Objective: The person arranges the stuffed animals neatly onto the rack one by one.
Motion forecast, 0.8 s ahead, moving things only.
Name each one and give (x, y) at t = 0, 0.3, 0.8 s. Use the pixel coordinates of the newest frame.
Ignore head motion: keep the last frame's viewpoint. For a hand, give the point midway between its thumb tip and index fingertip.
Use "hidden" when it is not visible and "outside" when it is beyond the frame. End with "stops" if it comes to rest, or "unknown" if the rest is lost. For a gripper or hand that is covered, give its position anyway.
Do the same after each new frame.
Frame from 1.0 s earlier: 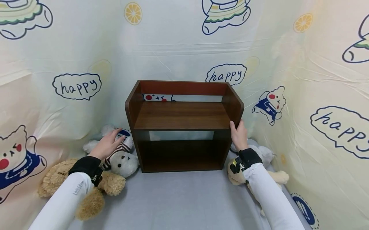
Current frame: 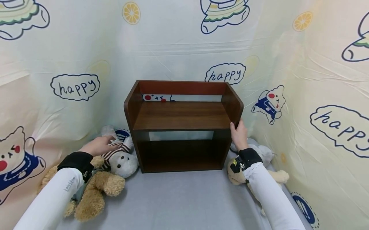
left hand: (112, 145) (108, 148) (101, 150)

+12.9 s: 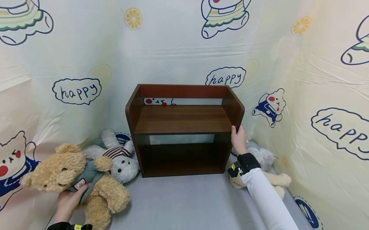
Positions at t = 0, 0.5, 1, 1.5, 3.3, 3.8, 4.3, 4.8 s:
tan teddy bear in blue shirt: (86, 178) (90, 175) (97, 171) (106, 168) (142, 151) (144, 144) (150, 136) (159, 139)
left hand: (70, 182) (74, 176) (83, 172) (94, 168) (131, 153) (134, 146) (140, 137) (152, 135)

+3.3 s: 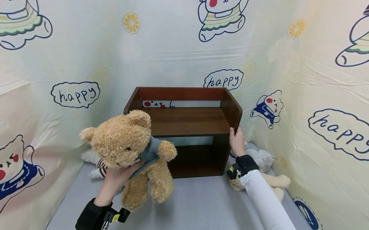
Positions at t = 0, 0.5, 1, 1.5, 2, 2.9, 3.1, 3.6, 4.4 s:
tan teddy bear in blue shirt: (140, 153) (143, 147) (148, 139) (157, 141) (166, 147) (177, 158) (180, 160) (184, 164) (190, 170)
left hand: (129, 155) (132, 148) (138, 140) (150, 137) (158, 142) (171, 149) (171, 150) unknown

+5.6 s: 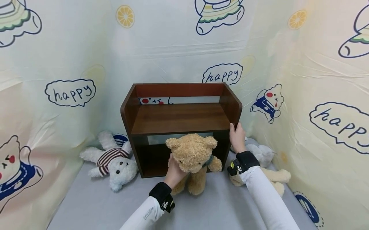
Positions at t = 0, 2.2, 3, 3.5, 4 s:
tan teddy bear in blue shirt: (193, 164) (205, 156) (205, 154) (205, 151) (204, 148)
left hand: (184, 156) (194, 149) (194, 143) (191, 136) (192, 138)

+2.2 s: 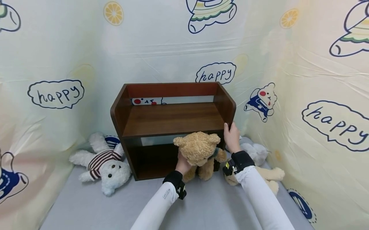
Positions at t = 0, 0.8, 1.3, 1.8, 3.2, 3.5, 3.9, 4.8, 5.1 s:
tan teddy bear in blue shirt: (200, 157) (200, 154) (199, 152) (198, 148) (197, 144) stops
left hand: (189, 149) (189, 143) (185, 136) (186, 138) (182, 139) (182, 140) (183, 140) (179, 146) (177, 151)

